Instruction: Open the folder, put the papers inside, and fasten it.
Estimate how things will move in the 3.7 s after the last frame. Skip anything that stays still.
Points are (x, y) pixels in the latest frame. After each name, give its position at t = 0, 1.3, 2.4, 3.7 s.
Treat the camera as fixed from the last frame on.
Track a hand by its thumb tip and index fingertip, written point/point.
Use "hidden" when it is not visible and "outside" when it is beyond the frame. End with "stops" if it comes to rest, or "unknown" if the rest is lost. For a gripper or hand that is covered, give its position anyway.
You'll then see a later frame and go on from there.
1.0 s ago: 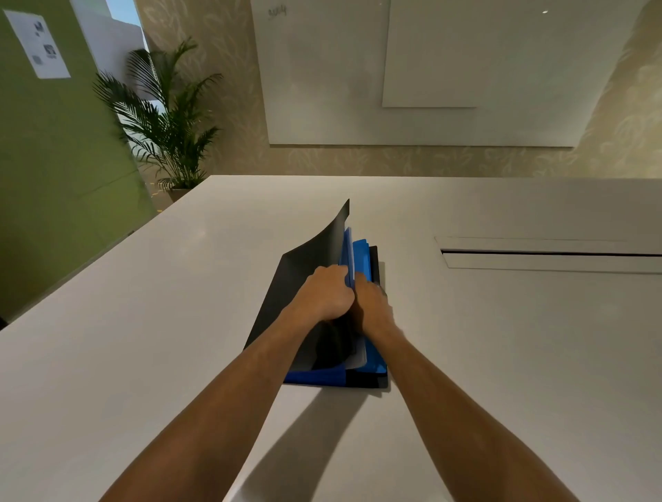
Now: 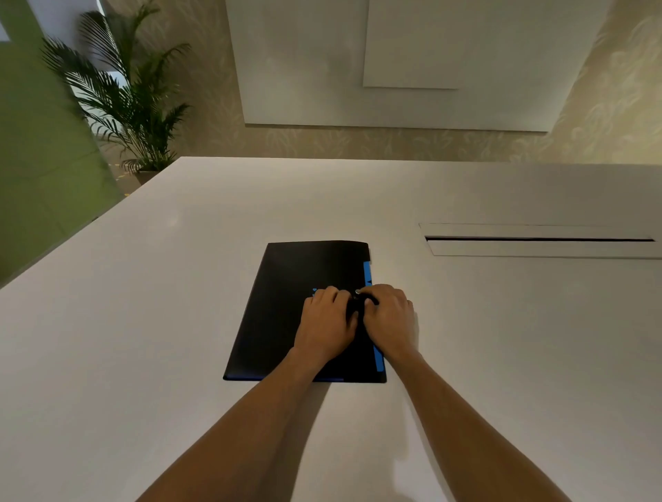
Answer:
black folder with blue dividers: (308, 308) (310, 308) (349, 274) (378, 200)
left hand: (357, 308)/(351, 300) (333, 293)/(334, 285) (308, 270)/(298, 254) (354, 204)/(347, 212)
right hand: (368, 297)/(362, 291) (370, 300)/(377, 290) (393, 304)/(409, 279) (406, 212)/(409, 220)

